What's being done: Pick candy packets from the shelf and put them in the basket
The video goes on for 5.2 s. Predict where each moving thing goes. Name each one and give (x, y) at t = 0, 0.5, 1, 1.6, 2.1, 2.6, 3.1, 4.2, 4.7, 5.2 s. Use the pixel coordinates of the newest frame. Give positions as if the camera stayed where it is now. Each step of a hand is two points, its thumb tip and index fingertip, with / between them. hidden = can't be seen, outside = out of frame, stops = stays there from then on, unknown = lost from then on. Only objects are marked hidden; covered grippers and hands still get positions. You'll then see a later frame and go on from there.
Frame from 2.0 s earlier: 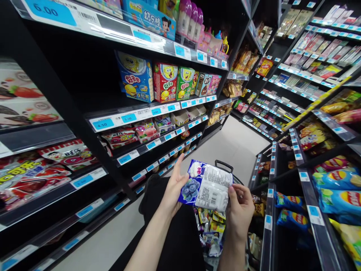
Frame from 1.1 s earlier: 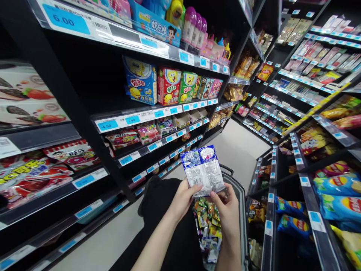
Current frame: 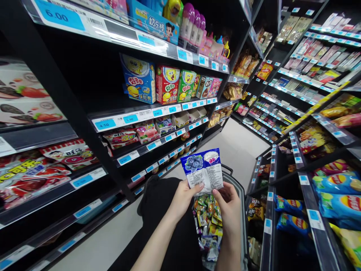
blue blueberry gummy packet: (203, 171) (199, 169) (218, 176) (218, 193) (216, 184) (219, 187) (213, 200) (216, 183) (218, 185) (219, 183)
left hand: (206, 185)/(207, 176) (201, 180)/(204, 172) (215, 199)/(222, 177) (214, 209)/(216, 201) (213, 199)/(213, 193) (205, 186)/(213, 186) (211, 213)/(217, 196) (213, 193)/(215, 187) (213, 211)/(216, 182) (212, 204)/(211, 185)
right hand: (213, 189)/(218, 184) (218, 188)/(223, 183) (220, 184)/(219, 175) (231, 186)/(227, 179) (221, 187)/(219, 188) (228, 188)/(223, 182) (215, 190)/(215, 188) (214, 191)/(216, 186) (216, 188)/(218, 185) (217, 187)/(219, 186)

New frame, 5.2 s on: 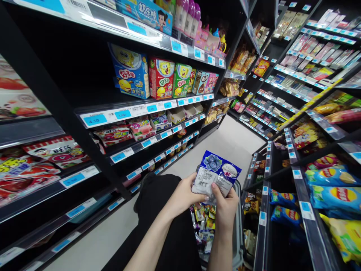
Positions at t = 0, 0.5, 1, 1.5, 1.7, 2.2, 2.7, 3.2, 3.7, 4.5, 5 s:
blue blueberry gummy packet: (215, 178) (215, 181) (222, 210) hidden hidden hidden hidden hidden hidden hidden hidden
red strawberry gummy packet: hidden hidden hidden hidden hidden hidden (121, 152) (202, 187) (203, 185) (209, 189) (203, 233)
left hand: (208, 199)/(208, 181) (205, 205)/(209, 182) (206, 196)/(210, 186) (209, 200)/(212, 192) (205, 188)/(209, 184) unknown
right hand: (213, 183)/(215, 182) (215, 182)/(215, 180) (226, 205)/(225, 209) (222, 205)/(222, 209) (202, 170)/(201, 170) (115, 138)/(119, 136) (125, 135)/(132, 142) (216, 175)/(216, 171) (215, 186)/(216, 183) (225, 188)/(224, 187) (209, 200)/(213, 185)

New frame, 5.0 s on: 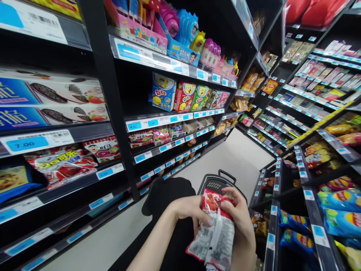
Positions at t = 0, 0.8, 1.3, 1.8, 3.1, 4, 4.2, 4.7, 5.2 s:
red strawberry gummy packet: (214, 230) (209, 176) (217, 190) (218, 187) (213, 189) (212, 188) (211, 187) (222, 183) (218, 181)
left hand: (210, 223)/(218, 213) (201, 176)/(201, 168) (212, 196)/(211, 186) (209, 183)/(206, 189) (212, 190)/(210, 185) (203, 178)/(204, 169) (202, 177)/(205, 165) (208, 182)/(214, 177) (207, 177)/(212, 182)
right hand: (220, 201)/(223, 190) (222, 186)/(225, 181) (235, 192)/(233, 191) (233, 189)/(233, 192) (219, 187)/(227, 179) (229, 186)/(234, 177) (231, 187)/(228, 184) (231, 187)/(233, 188) (234, 186)/(237, 181)

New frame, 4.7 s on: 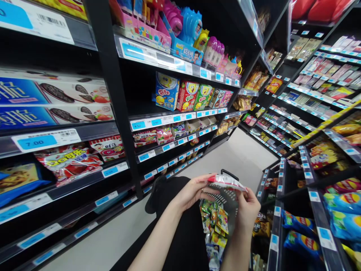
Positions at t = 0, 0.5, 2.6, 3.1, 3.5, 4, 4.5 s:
red strawberry gummy packet: hidden hidden hidden hidden (179, 179) (193, 205) (193, 212)
left hand: (212, 182)/(218, 177) (211, 176)/(215, 182) (152, 141)/(147, 138) (156, 140)/(153, 138) (164, 178)/(161, 183) (186, 207)/(185, 195) (185, 203)/(182, 208)
right hand: (235, 187)/(237, 188) (238, 186)/(241, 181) unknown

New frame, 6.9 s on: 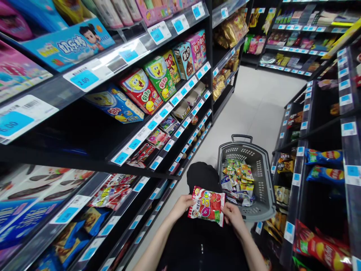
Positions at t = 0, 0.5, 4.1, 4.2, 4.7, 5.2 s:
red strawberry gummy packet: hidden hidden (177, 182) (188, 194) (216, 202) (218, 207)
left hand: (200, 201)/(199, 203) (201, 202)/(198, 206) (148, 184)/(162, 177) (159, 200)/(174, 194) (206, 215)/(209, 194) (205, 201)/(206, 204)
right hand: (220, 205)/(223, 215) (220, 204)/(224, 215) (226, 189)/(215, 187) (225, 189)/(211, 187) (236, 212)/(236, 186) (241, 219)/(241, 213)

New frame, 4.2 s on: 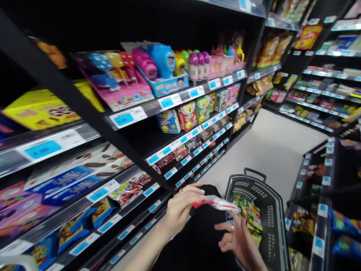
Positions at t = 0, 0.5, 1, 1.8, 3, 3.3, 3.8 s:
red strawberry gummy packet: (216, 204) (234, 225) (236, 230) (237, 233) (235, 242) (234, 241) (221, 234)
left hand: (192, 200)/(205, 200) (224, 233)/(229, 214) (224, 220)/(225, 223) (227, 220)/(223, 217) (229, 238)/(226, 195) (225, 230)/(226, 224) (214, 223)/(218, 223)
right hand: (241, 218)/(224, 212) (253, 243)/(254, 217) (258, 253)/(260, 244) (264, 241)/(269, 242) (247, 249)/(255, 233) (257, 254)/(262, 247) (252, 241)/(254, 253)

